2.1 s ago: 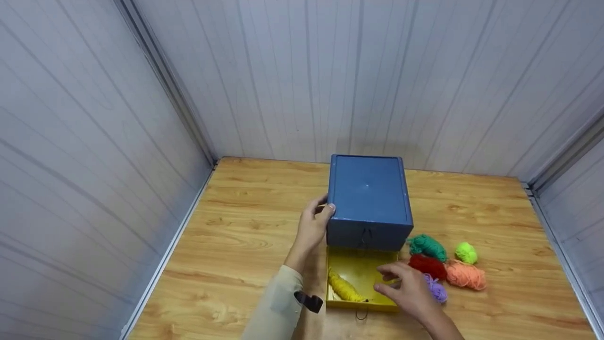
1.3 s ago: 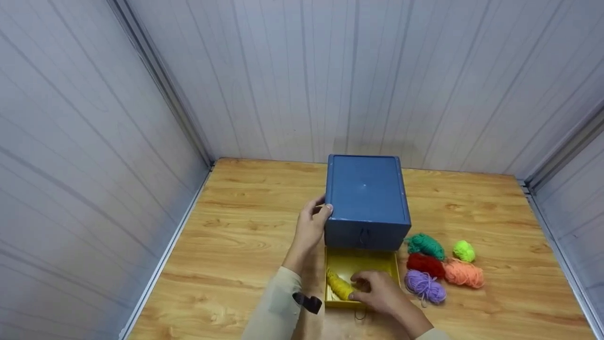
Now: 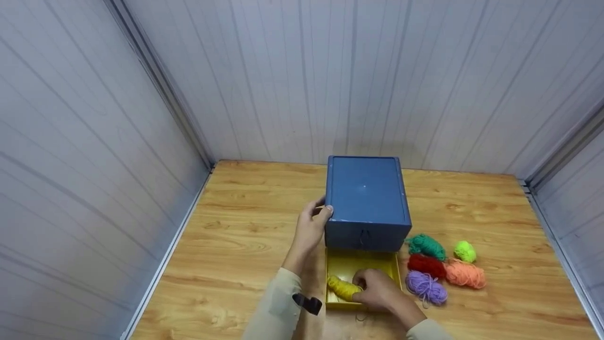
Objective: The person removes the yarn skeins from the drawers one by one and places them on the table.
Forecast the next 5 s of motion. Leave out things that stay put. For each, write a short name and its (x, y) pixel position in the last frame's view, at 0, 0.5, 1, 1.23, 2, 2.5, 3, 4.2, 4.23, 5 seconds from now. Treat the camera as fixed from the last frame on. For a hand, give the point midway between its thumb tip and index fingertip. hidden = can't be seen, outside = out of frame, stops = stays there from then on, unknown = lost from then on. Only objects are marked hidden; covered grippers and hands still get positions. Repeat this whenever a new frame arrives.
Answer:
yellow yarn skein: (344, 289) (350, 286) (354, 280) (359, 278) (385, 271) (406, 274) (430, 275) (470, 296) stops
right hand: (351, 292) (354, 286) (358, 280) (363, 277) (389, 272) (409, 272) (435, 273) (474, 293) stops

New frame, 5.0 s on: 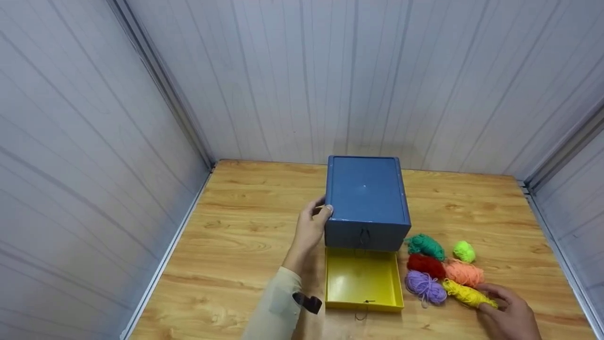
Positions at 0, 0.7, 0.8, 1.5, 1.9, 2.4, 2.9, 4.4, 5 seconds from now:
right hand: (474, 293) (449, 277) (442, 276) (413, 281) (398, 288) (383, 303) (373, 316) (358, 322) (358, 317)

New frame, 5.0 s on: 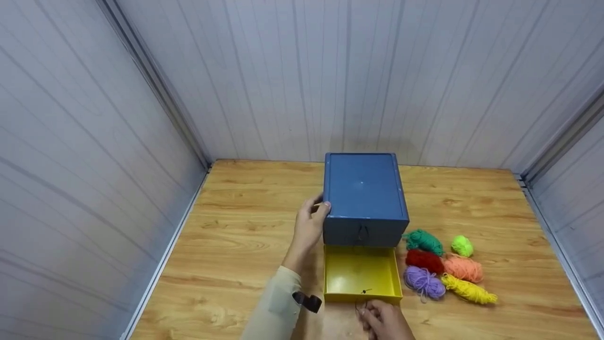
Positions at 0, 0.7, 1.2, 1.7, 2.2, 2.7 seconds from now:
yellow plastic drawer: (362, 272) (361, 266) (361, 262) (361, 257) (359, 255) (360, 251)
right hand: (357, 313) (355, 299) (355, 287) (356, 276) (356, 268) (358, 264)

